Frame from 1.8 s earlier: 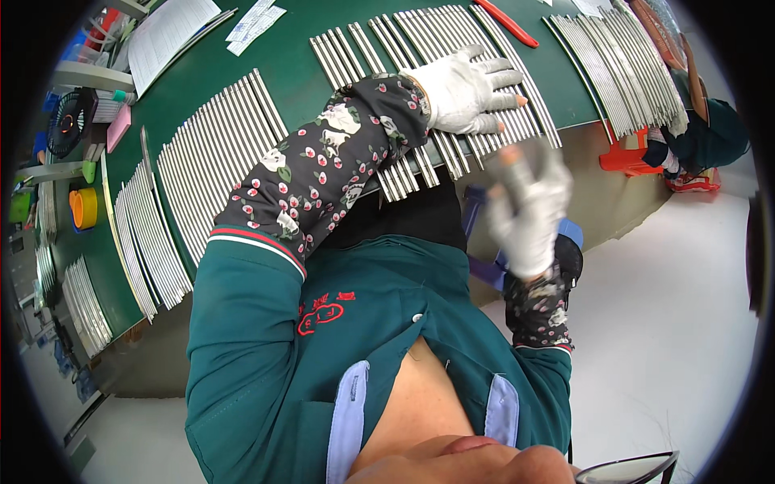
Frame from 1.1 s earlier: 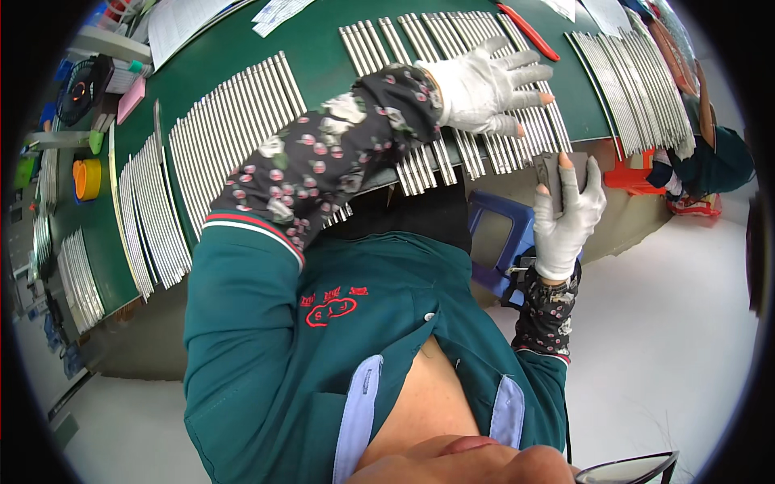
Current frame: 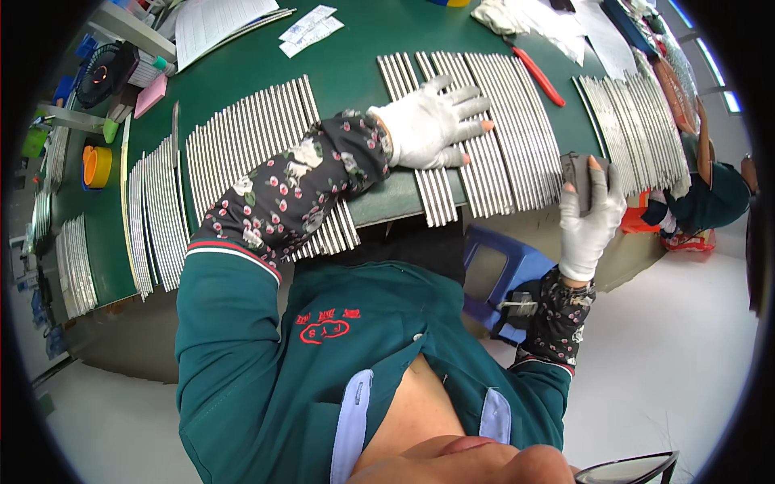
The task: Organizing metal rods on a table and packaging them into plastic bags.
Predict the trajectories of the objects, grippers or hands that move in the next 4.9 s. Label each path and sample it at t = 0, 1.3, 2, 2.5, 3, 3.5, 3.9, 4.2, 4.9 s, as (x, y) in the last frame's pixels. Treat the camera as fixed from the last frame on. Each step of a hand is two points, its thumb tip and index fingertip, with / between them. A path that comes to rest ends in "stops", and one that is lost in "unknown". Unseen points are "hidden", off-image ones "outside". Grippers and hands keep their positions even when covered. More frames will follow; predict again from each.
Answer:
dark gray sanding block: (584, 179) (585, 136) stops
batch of steel rods: (484, 131) (398, 120) (410, 102) (420, 93) (421, 91) (423, 93) stops
left hand: (460, 158)/(487, 120) (366, 241)/(381, 174) (387, 191)/(419, 143) (409, 111)/(429, 69) (415, 134)/(437, 88) (421, 132)/(440, 88) (428, 132)/(449, 88) (431, 131)/(450, 87) (390, 161)/(423, 107)
right hand: (565, 181)/(590, 158) (484, 168)/(498, 109) (455, 166)/(459, 96) (457, 149)/(460, 86) (459, 144)/(461, 85) (464, 144)/(467, 85) (473, 142)/(477, 87) stops

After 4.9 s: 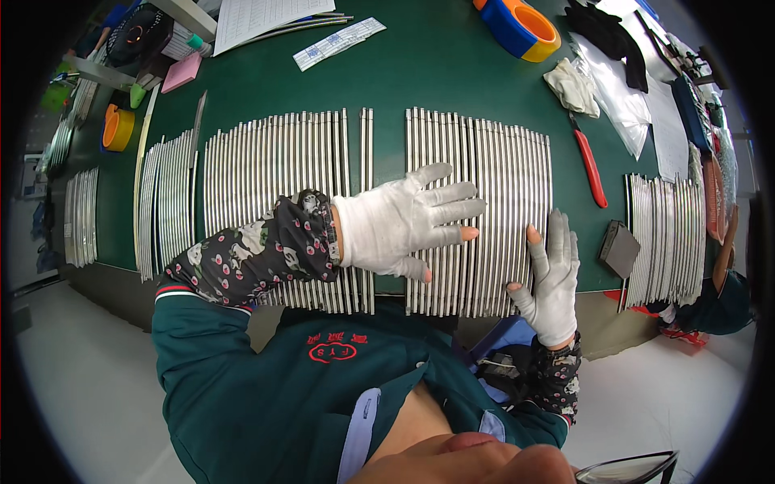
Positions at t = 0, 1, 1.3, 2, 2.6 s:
batch of steel rods: (483, 212) (473, 218) (461, 223) (380, 262) (374, 247)
large batch of steel rods: (281, 200) (281, 200) (281, 200) (269, 219) (265, 216)
left hand: (419, 278)/(471, 230) (433, 236)/(475, 177) (398, 153)/(410, 88) (301, 372)/(295, 309) (190, 336)/(151, 277)
right hand: (506, 284)/(535, 222) (500, 287)/(529, 224) (492, 293)/(522, 232) (346, 364)/(315, 297) (298, 178)/(283, 125)

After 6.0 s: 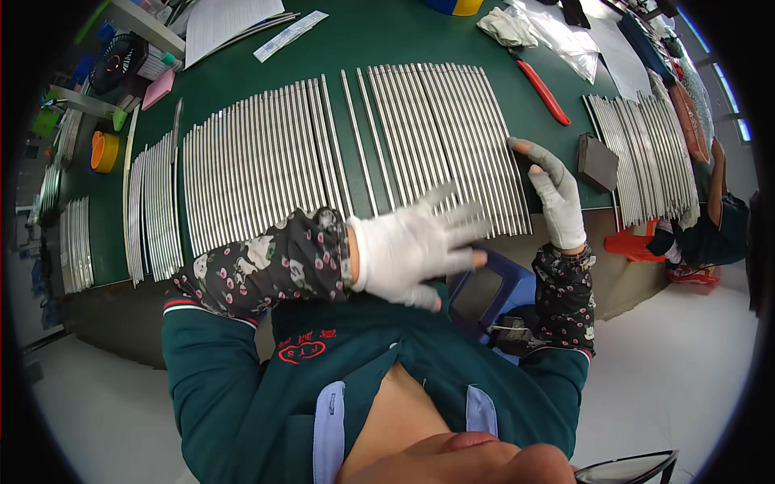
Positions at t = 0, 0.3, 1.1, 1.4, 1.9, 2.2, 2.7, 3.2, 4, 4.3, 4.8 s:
batch of steel rods: (446, 148) (431, 135) (417, 113) (424, 125) (429, 146) (431, 152) (435, 152) (442, 150) (461, 137) (468, 130) (450, 128)
left hand: (436, 296)/(482, 255) (391, 262)/(433, 215) (361, 206)/(389, 148) (302, 193)/(315, 130) (332, 200)/(341, 145) (339, 207)/(351, 150) (342, 208)/(351, 151) (334, 203)/(344, 153) (320, 199)/(337, 150) (326, 199)/(334, 150) (353, 292)/(374, 228)
right hand: (531, 167)/(518, 143) (516, 175)/(511, 155) (510, 165)/(509, 146) (519, 173)/(517, 154) (520, 184)/(514, 173) (513, 194)/(518, 184) (509, 194)/(520, 167) (488, 195)/(509, 145) (452, 194)/(474, 131) (446, 207)/(447, 138) (433, 211)/(403, 200)

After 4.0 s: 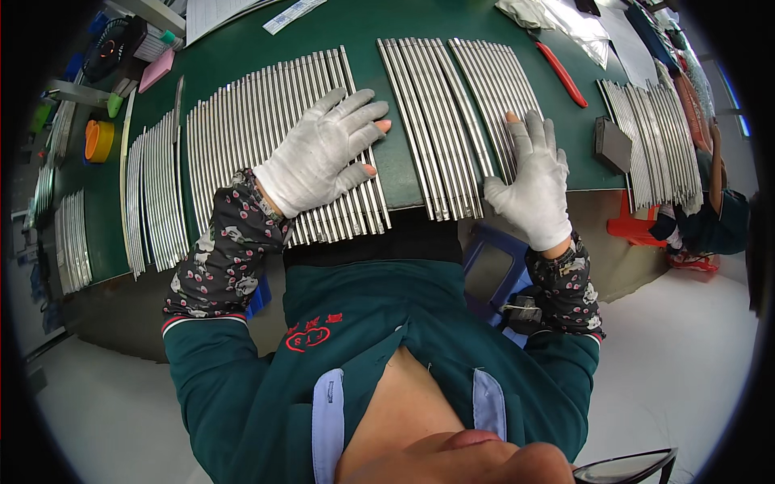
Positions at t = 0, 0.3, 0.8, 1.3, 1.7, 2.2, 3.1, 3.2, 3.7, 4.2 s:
batch of steel rods: (499, 117) (508, 113) (497, 111) (464, 100) stops
large batch of steel rods: (281, 150) (284, 151) (279, 155) (275, 157) (272, 159) (258, 165) (243, 173) (241, 174) (231, 182) (235, 180)
left hand: (364, 169)/(385, 120) (373, 169)/(382, 120) (400, 262)/(426, 200) (400, 275)/(422, 222) (358, 285)/(354, 232) (336, 296)/(326, 246) (314, 313)/(287, 262) (312, 315)/(283, 263) (282, 317)/(249, 266) (259, 311)/(222, 272)
right hand: (491, 171)/(516, 115) (487, 183)/(492, 119) (479, 187)/(454, 175) (454, 192)/(424, 178) (421, 192)/(389, 176) (365, 199)/(331, 187) (324, 199)/(285, 196) (312, 199)/(271, 198) (279, 212)/(238, 214) (256, 212)/(222, 214)

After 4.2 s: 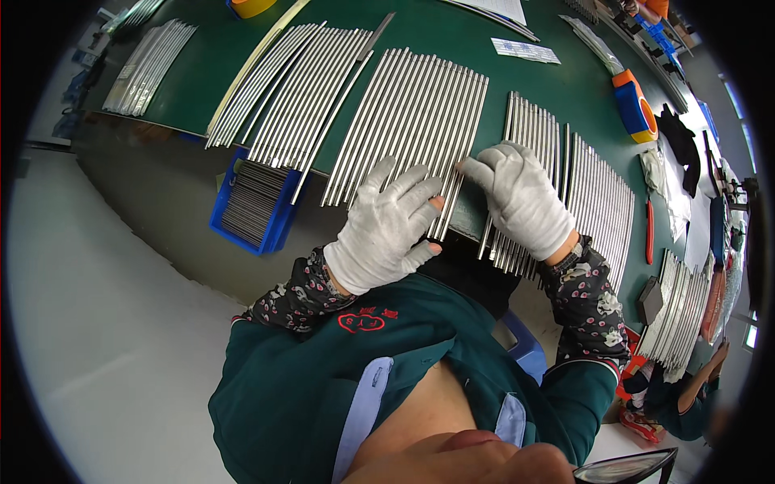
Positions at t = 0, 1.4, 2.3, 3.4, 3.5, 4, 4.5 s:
large batch of steel rods: (436, 145) (494, 163) (487, 162) (472, 170) stops
small batch of steel rods: (293, 94) (293, 94) (293, 94) (302, 85) (304, 85) (304, 83) (278, 78)
thin flat metal gauge strip: (375, 38) (375, 38) (375, 38) (378, 37) (380, 42) (390, 84) (344, 87)
left hand: (437, 249)/(438, 203) (408, 223)/(395, 177) (387, 202)/(368, 161) (339, 143)/(351, 108) (343, 154)/(350, 112) (339, 154)/(333, 116) (310, 130)/(312, 102)
right hand: (489, 187)/(469, 169) (443, 156)/(415, 139) (418, 138)/(387, 121) (390, 21)/(366, 13) (397, 17)/(380, 11) (409, 40)/(396, 38) (350, 49)/(345, 50)

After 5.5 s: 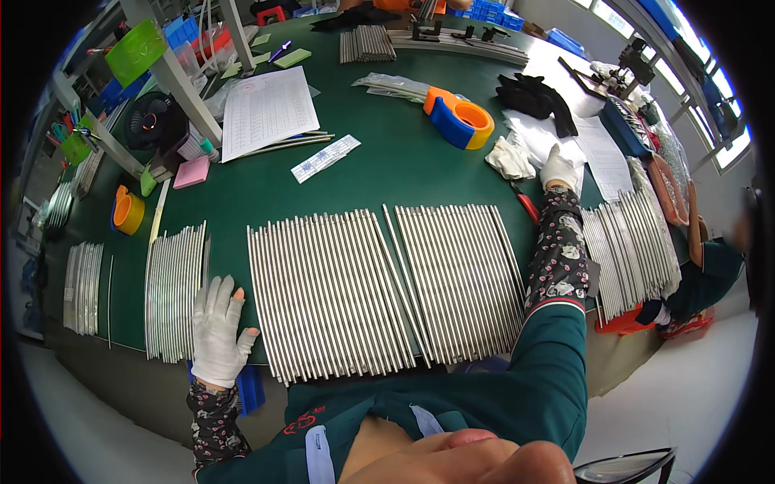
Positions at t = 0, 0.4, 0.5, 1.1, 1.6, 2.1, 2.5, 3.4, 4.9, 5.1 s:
dark gray sanding block: (592, 277) (592, 277) (592, 277) (592, 277) (592, 277) (592, 277) (592, 277) (592, 277) (580, 270) (581, 258)
large batch of steel rods: (329, 294) (329, 294) (335, 285) (344, 288) (355, 308) (376, 304) (388, 191) (350, 197) (338, 207) (346, 203)
clear plastic bag: (545, 140) (534, 126) (525, 136) (497, 177) stops
left hand: (262, 328)/(237, 289) (262, 302)/(248, 267) (259, 282)/(251, 250) (294, 264)/(283, 231) (250, 372)/(270, 333) (351, 378)/(393, 386) (360, 282)/(334, 210) (329, 299)/(298, 208) (322, 252)/(285, 178) (313, 254)/(271, 175)
right hand: (550, 159)/(553, 150) (548, 155)/(551, 153) (523, 165)/(529, 163) (298, 270)/(312, 225) (439, 370)/(449, 384) (362, 429)/(344, 416) (321, 334)/(356, 284) (183, 337)/(220, 158) (555, 285)/(597, 265) (562, 268)/(590, 248)

